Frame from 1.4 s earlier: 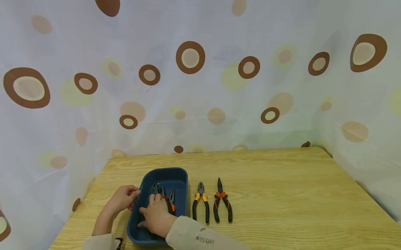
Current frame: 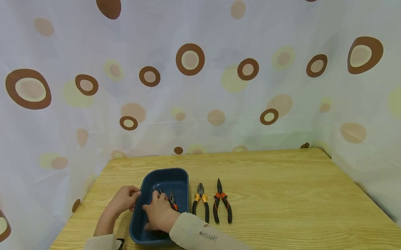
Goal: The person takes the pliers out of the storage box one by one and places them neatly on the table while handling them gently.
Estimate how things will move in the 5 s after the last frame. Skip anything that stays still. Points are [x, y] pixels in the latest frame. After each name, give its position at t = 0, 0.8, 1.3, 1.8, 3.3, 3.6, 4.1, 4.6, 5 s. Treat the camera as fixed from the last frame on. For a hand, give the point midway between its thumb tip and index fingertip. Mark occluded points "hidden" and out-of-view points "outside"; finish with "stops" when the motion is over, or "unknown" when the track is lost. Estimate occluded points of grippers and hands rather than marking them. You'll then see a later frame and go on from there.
red and black combination pliers: [158, 192] [157, 196] [155, 200] [154, 200] [168, 185] [178, 184] [197, 184] [219, 183] [237, 184]
right hand: [150, 215] [158, 213] [162, 211] [157, 217] [173, 191] [183, 189] [202, 190] [222, 189] [238, 189]

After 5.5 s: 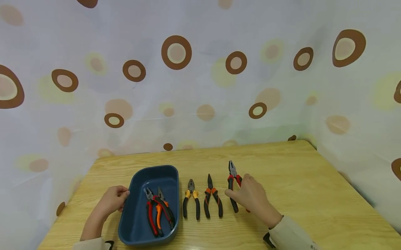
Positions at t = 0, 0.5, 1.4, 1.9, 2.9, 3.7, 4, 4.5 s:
red and black combination pliers: [235, 183] [234, 187] [231, 191] stops
right hand: [238, 183] [235, 190] [231, 194] [232, 194] [230, 189] [190, 182] [174, 186] [157, 202]

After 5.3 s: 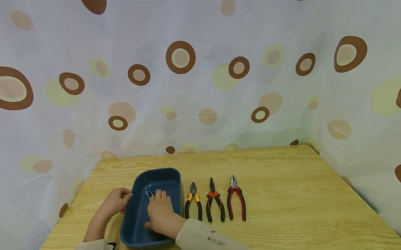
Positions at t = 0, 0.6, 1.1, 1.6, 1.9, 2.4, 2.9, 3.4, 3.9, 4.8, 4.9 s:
red and black combination pliers: [152, 198] [152, 196] [154, 195] [154, 197] [155, 197] [156, 199] [157, 192] [164, 189] [174, 188] [205, 180] [209, 179]
right hand: [156, 209] [157, 208] [158, 209] [158, 210] [157, 211] [160, 205] [162, 196] [168, 194] [177, 191] [207, 184] [210, 183]

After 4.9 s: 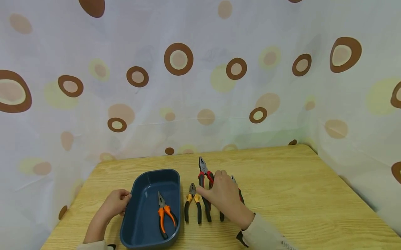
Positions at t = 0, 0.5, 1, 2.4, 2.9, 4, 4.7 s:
red and black combination pliers: [207, 180] [221, 179] [233, 179] [253, 186] [255, 188] [254, 192] [254, 193]
right hand: [209, 184] [223, 183] [235, 184] [254, 189] [256, 192] [255, 196] [255, 197]

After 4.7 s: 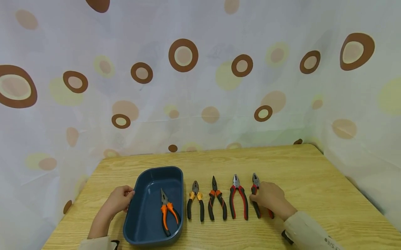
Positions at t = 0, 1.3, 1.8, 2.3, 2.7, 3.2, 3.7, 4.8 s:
right hand: [258, 196] [258, 197] [257, 193] [239, 186] [218, 179] [193, 179] [173, 189] [170, 209]

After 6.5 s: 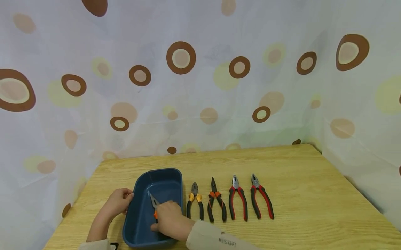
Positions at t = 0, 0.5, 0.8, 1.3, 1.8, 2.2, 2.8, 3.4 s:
orange-handled needle-nose pliers: [158, 210] [155, 207] [155, 202] [163, 194] [178, 190] [191, 187] [207, 185] [221, 184]
right hand: [164, 223] [161, 214] [161, 208] [169, 203] [182, 192] [194, 192] [210, 188] [222, 189]

